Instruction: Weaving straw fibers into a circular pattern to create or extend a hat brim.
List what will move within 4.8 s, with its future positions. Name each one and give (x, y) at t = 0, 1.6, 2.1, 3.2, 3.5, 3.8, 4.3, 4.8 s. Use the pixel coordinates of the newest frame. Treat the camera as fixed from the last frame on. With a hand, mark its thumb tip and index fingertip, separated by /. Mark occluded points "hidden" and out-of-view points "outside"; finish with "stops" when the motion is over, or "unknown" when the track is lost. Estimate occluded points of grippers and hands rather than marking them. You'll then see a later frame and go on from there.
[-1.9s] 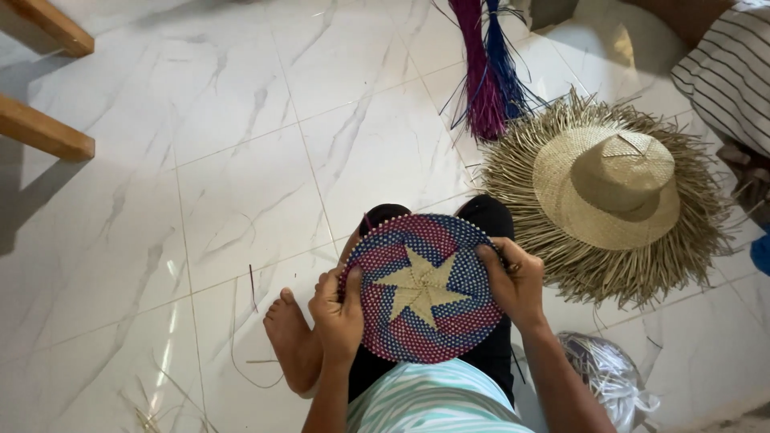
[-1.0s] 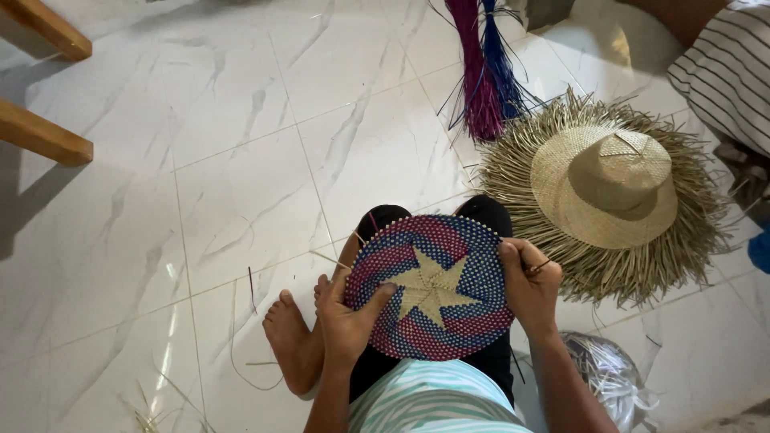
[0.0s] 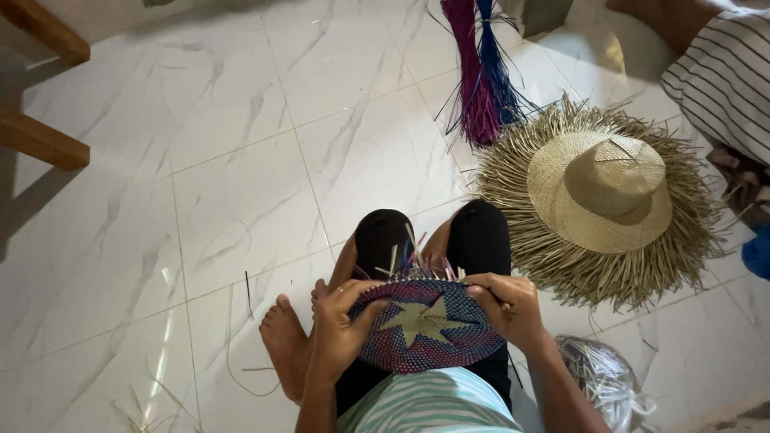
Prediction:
round woven piece with star pattern: (425, 322) hidden (756, 367) (711, 381) (693, 368) (713, 386) (694, 366) (683, 372)
left hand: (390, 305)/(385, 283) (371, 290)/(375, 288) (389, 296)/(393, 294) (352, 300)/(358, 297) (341, 308)/(347, 305) (343, 311)/(343, 309) (334, 317)/(331, 319) (335, 320)/(336, 319)

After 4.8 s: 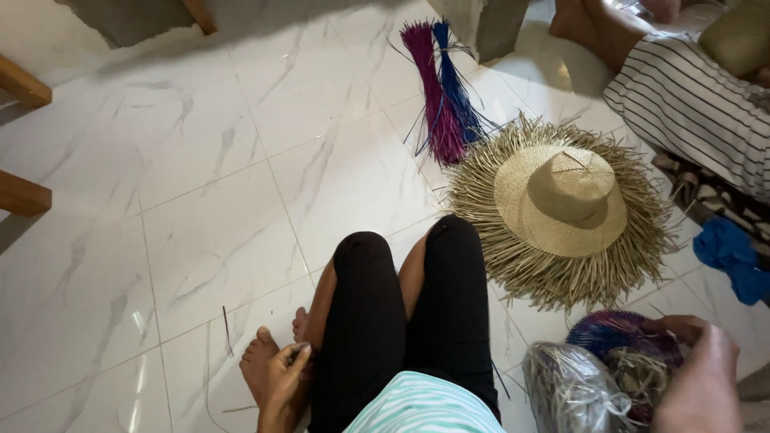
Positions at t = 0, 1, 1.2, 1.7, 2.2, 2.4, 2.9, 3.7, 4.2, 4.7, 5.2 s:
round woven piece with star pattern: (628, 355) (579, 356) (563, 351) (567, 344) (587, 361) stops
bundle of natural straw fibers: hidden hidden hidden hidden hidden (149, 364) (256, 258) (398, 128) stops
left hand: (308, 348)/(308, 348) (275, 363)/(264, 352) unknown
right hand: (676, 328)/(694, 332) (567, 321)/(566, 318) (552, 329)/(567, 319) (550, 322)/(567, 314) (565, 260)/(584, 230) (483, 234)/(496, 200) (408, 250)/(396, 225) (445, 161)/(452, 176) (403, 198)/(439, 186) (402, 181)/(419, 159) (423, 197)/(425, 194)

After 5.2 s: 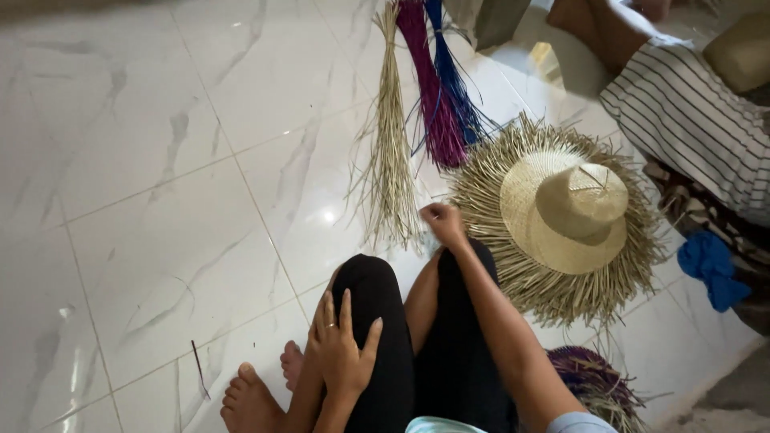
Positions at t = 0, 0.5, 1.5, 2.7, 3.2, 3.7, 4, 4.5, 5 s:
single straw strand: hidden hidden (363, 321) (377, 324) (335, 274) (369, 389) (375, 361) (362, 305) (379, 308)
left hand: (377, 324)/(345, 292) (377, 325)/(345, 294) (315, 393)/(312, 387) unknown
right hand: (423, 216)/(423, 211) (414, 236)/(417, 237) (379, 422)/(359, 413) (528, 239)/(533, 240) (580, 238)/(578, 245) (417, 412)/(409, 406) (423, 344)/(426, 339) (545, 222)/(546, 224) (416, 311)/(403, 302)

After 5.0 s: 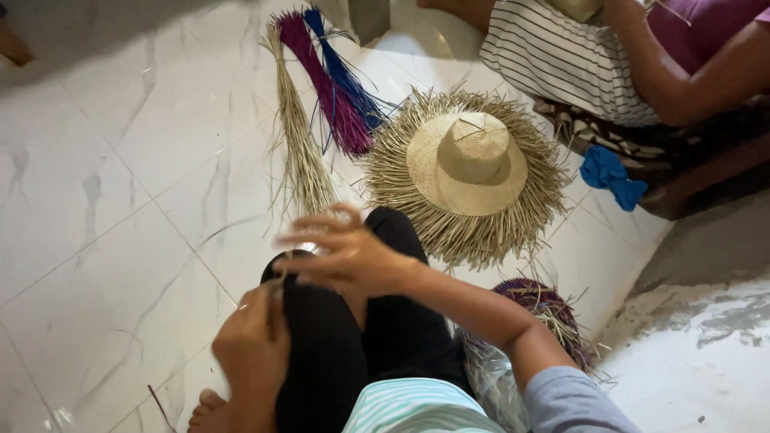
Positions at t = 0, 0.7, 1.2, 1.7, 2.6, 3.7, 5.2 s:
single straw strand: (282, 277) (295, 296) (325, 277) (340, 286) (345, 302) (339, 297) (339, 297)
left hand: (275, 306)/(266, 294) (255, 364)/(270, 362) (220, 336)/(231, 328) (344, 305)/(352, 304) (275, 368)/(279, 356) (223, 355)/(208, 326) (300, 366)/(299, 362)
right hand: (311, 268)/(297, 263) (368, 181)/(365, 184) (391, 211)/(387, 212) (351, 260)/(346, 265) (430, 236)/(432, 233) (323, 220)/(328, 226) (302, 342)/(298, 339)

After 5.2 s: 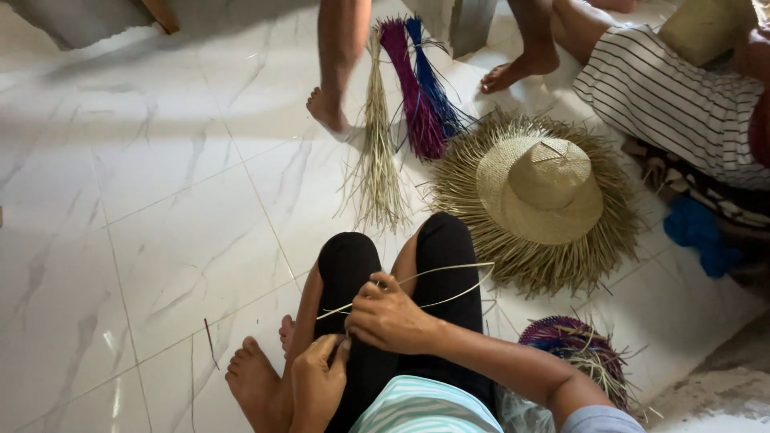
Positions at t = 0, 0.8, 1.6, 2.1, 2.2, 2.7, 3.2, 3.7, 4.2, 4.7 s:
single straw strand: (346, 334) (285, 287) (387, 280) (361, 251) (368, 262) (402, 265) (422, 273) (423, 277) (397, 280) (393, 258)
left hand: (348, 347)/(347, 343) (267, 361)/(258, 361) (372, 306)/(377, 303) (292, 294)/(295, 285) (356, 286)/(363, 277) (402, 287)/(405, 277) (408, 312)/(412, 302) (332, 317)/(333, 311) (328, 326)/(331, 318) (296, 323)/(291, 296)
right hand: (356, 325)/(353, 321) (544, 202)/(550, 208) (401, 228)/(401, 229) (491, 202)/(484, 200) (463, 219)/(457, 216) (424, 246)/(416, 236) (444, 242)/(438, 250) (518, 228)/(518, 238) (485, 262)/(492, 258) (393, 217)/(396, 219)

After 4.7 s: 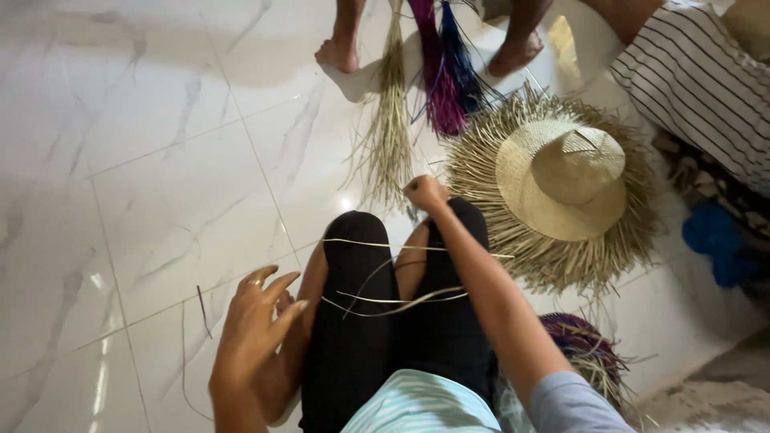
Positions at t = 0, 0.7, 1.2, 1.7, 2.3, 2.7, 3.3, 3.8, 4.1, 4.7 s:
single straw strand: hidden (391, 198) (372, 266) (376, 309) (383, 290) (354, 262) (391, 277) (415, 280) (402, 251) (419, 274)
left hand: (300, 308)/(296, 278) (344, 289)/(350, 271) (383, 311)/(386, 305) (370, 322)/(367, 321) (348, 349)/(358, 347) (176, 350)/(159, 355) (383, 298)/(394, 281) (393, 331)/(402, 323) (288, 315)/(252, 318) (420, 289)/(426, 278)
right hand: (407, 191)/(410, 193) (394, 201)/(398, 198) (391, 327)/(395, 319) (383, 321)/(378, 313) (436, 226)/(435, 227) (540, 197)/(541, 195) (412, 280)/(398, 271) (445, 229)/(447, 233) (533, 195)/(529, 197) (453, 272)/(443, 268)

